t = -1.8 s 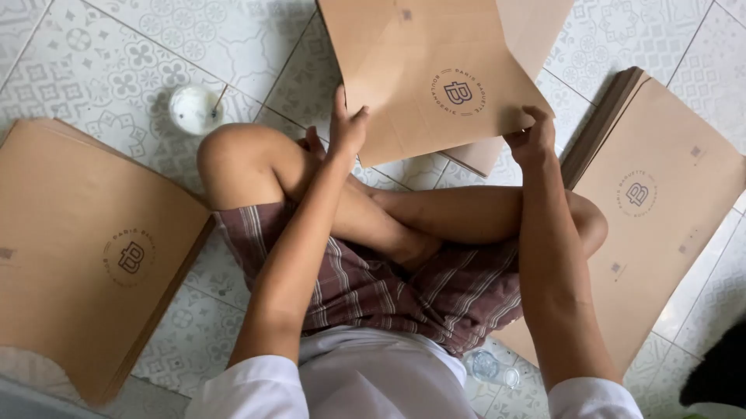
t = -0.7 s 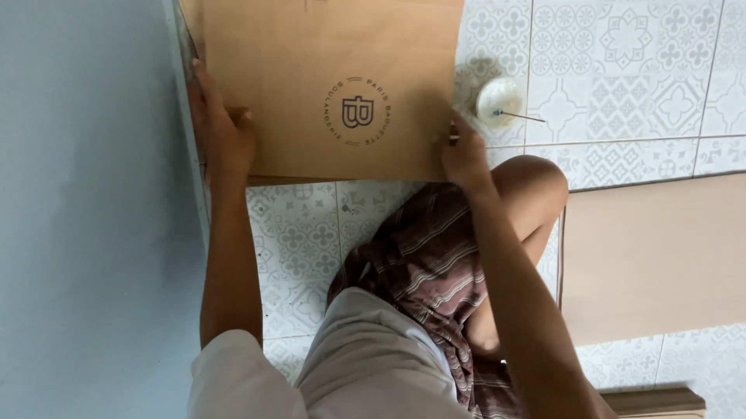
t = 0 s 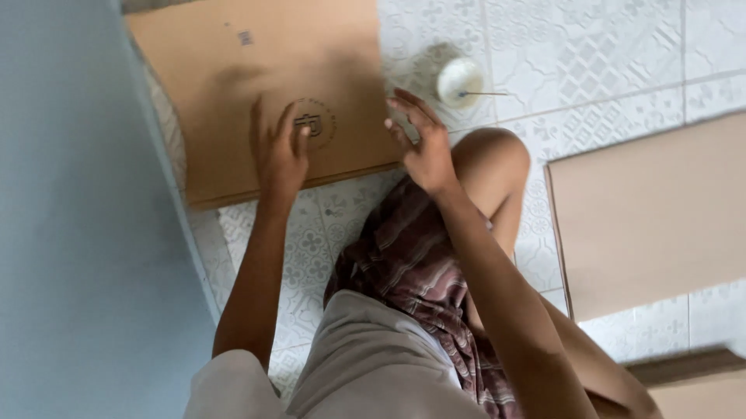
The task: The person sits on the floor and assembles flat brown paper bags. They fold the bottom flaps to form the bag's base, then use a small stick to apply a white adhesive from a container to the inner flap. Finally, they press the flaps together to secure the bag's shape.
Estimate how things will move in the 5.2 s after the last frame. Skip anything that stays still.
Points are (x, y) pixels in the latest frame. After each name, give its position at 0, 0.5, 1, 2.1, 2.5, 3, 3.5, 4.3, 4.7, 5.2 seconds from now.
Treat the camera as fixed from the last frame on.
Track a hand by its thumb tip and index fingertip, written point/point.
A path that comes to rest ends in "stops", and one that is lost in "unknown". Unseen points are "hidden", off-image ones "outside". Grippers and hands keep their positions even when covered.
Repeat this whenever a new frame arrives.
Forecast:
creased brown paper bag sheet with logo: (659, 215) (659, 215) (600, 210) (621, 199) (628, 197) (661, 189) (611, 267) (510, 239) (518, 242) (525, 241)
left hand: (304, 124)/(294, 100) (610, 190)/(625, 184) (554, 169)/(548, 148) (566, 127)/(567, 116) (566, 125)/(568, 110) (644, 173)/(669, 159) (580, 282)/(593, 281) (588, 176)/(582, 153) (595, 174)/(607, 142) (611, 171)/(636, 148)
right hand: (389, 118)/(387, 99) (618, 285)/(620, 279) (602, 285)/(623, 305) (640, 304)/(647, 317) (614, 299)/(622, 307) (627, 302)/(653, 302) outside/(671, 410) (630, 309)/(632, 319) (635, 312)/(637, 309) (642, 316)/(659, 310)

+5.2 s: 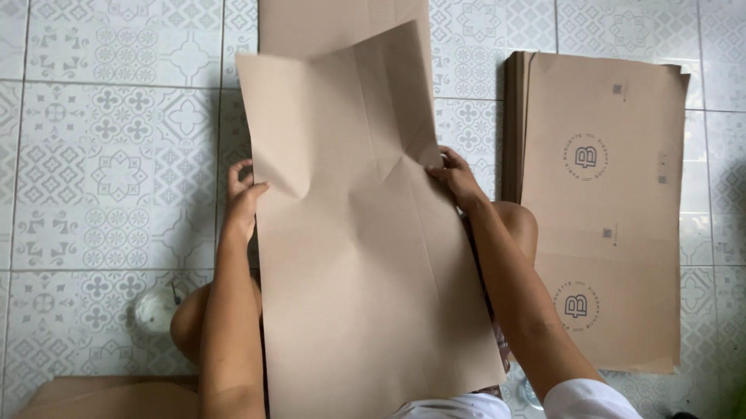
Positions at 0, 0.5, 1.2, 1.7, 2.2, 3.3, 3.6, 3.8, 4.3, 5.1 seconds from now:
creased brown paper bag sheet with logo: (359, 227) (363, 227) (375, 235) (376, 250) (368, 264) (368, 302) (361, 295) (354, 294) (364, 296) (346, 294)
left hand: (271, 185)/(252, 161) (276, 173)/(262, 159) (273, 178)/(264, 169) (262, 187)/(266, 178) (262, 194)/(247, 178) (357, 233)/(355, 227) (324, 235)/(322, 223) (307, 240)/(305, 230) (266, 240)/(266, 233) (205, 223)/(211, 225)
right hand: (430, 169)/(429, 150) (429, 152)/(431, 143) (436, 158)/(439, 148) (446, 152)/(449, 150) (443, 157)/(438, 167) (403, 253)/(399, 199) (393, 215)/(384, 210) (393, 213)/(384, 213) (317, 239)/(312, 235) (316, 210)/(314, 211)

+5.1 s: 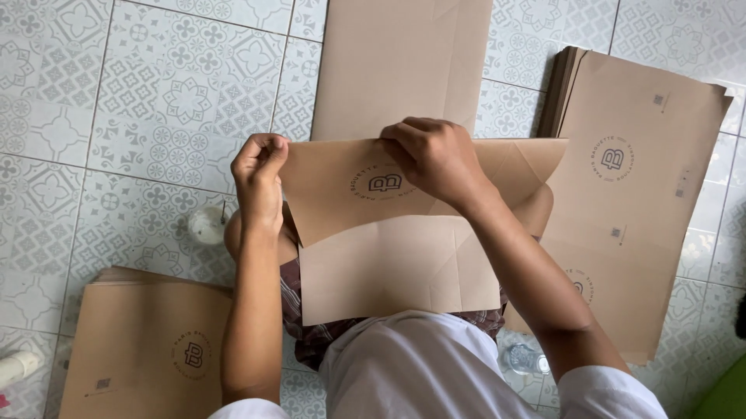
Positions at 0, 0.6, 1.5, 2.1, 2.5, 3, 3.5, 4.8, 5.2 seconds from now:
creased brown paper bag sheet with logo: (394, 221) (401, 226) (419, 213) (415, 213) (409, 215) (403, 210) (406, 186) (404, 141) (402, 129)
left hand: (285, 139)/(287, 142) (266, 130)/(279, 139) (408, 142)/(403, 141) (376, 135)/(373, 127) (303, 132)/(300, 130) (279, 116)/(274, 114) (302, 83)/(286, 48) (314, 165)/(324, 140) (317, 149)/(316, 154)
right hand: (385, 142)/(384, 142) (390, 139)/(386, 141) (459, 141)/(461, 144) (532, 138)/(528, 139) (525, 133)/(535, 132) (536, 126)/(541, 122) (523, 89)/(539, 55) (493, 166)/(491, 142) (482, 148)/(481, 149)

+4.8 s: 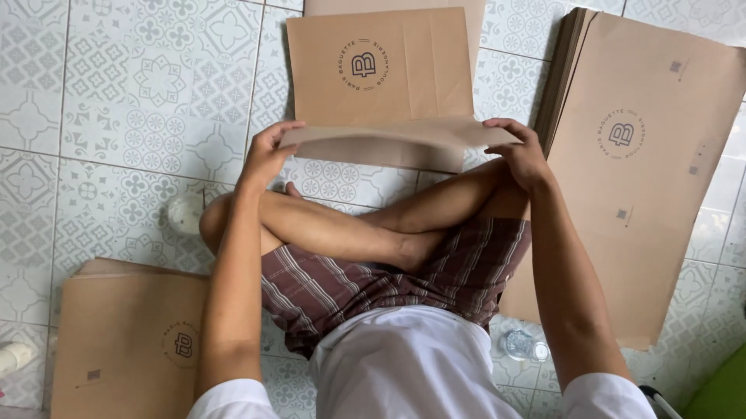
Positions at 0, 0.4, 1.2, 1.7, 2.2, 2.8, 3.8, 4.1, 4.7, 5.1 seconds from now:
creased brown paper bag sheet with logo: (390, 122) (389, 108) (395, 102) (393, 99) (397, 100) (399, 106) (398, 101) (393, 96) (396, 98) (401, 98)
left hand: (294, 150)/(303, 123) (298, 133)/(298, 139) (300, 129)/(295, 131) (313, 141)/(308, 147) (317, 134)/(313, 143) (311, 132)/(311, 140) (313, 127)/(309, 136) (309, 127)/(308, 135) (302, 127)/(304, 140) (306, 130)/(309, 143)
right hand: (488, 148)/(485, 121) (476, 128)/(476, 128) (479, 122)/(478, 129) (482, 118)/(480, 130) (486, 118)/(483, 128) (502, 118)/(494, 123) (499, 117)/(499, 122) (487, 124)/(498, 106) (527, 141)/(518, 130) (464, 169)/(456, 158)

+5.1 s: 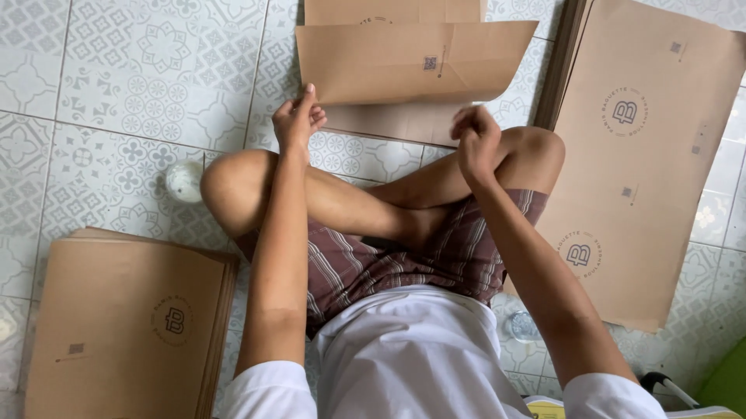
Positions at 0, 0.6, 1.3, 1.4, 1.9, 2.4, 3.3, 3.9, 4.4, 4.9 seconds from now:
creased brown paper bag sheet with logo: (408, 56) (406, 49) (396, 55) (396, 58) (391, 51) (393, 57) (379, 42) (387, 44) (385, 39) (383, 51)
left hand: (310, 86)/(313, 103) (306, 96)/(302, 111) (311, 98)/(301, 97) (312, 98)/(302, 100) (307, 97)/(301, 103) (310, 104)/(301, 98) (300, 103)/(290, 98) (297, 113)/(284, 97) (279, 73)/(303, 91) (319, 123)/(311, 113)
right hand: (470, 132)/(463, 119) (515, 55)/(513, 71) (457, 86)/(479, 93) (385, 114)/(402, 107) (304, 101)/(311, 114) (325, 102)/(329, 115) (459, 74)/(462, 80) (474, 80)/(490, 78) (503, 42)/(474, 68) (468, 105)/(470, 96)

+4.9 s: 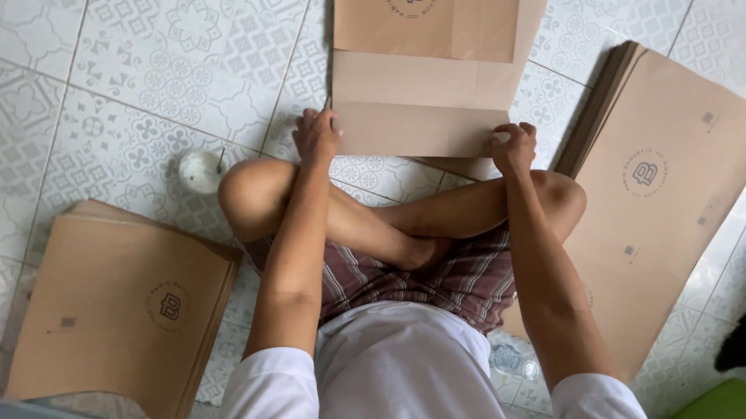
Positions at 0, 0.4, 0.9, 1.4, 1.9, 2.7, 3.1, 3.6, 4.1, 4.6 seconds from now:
plastic cup of white glue: (202, 171) (202, 171) (202, 171) (181, 178) (127, 191) (131, 197) (137, 194) (139, 195) (144, 193) (131, 199)
thin glue stick with blue tip: (220, 159) (220, 159) (220, 159) (193, 165) (143, 189) (148, 208) (160, 208) (159, 189) (154, 180) (166, 200)
left hand: (342, 131)/(336, 119) (210, 166)/(206, 156) (245, 183)/(171, 178) (203, 183)/(156, 178) (175, 198)/(81, 206) (180, 202)/(79, 213) (179, 200)/(92, 211) (183, 200)/(94, 214) (186, 201)/(105, 206) (174, 200)/(90, 215)
right hand: (493, 139)/(497, 131) (393, 114)/(396, 113) (211, 164)/(211, 152) (199, 153)/(212, 154) (157, 188)/(159, 186) (161, 208)/(165, 206) (171, 209)/(175, 206) (179, 191)/(171, 184) (173, 175)/(177, 185) (177, 199)/(180, 200)

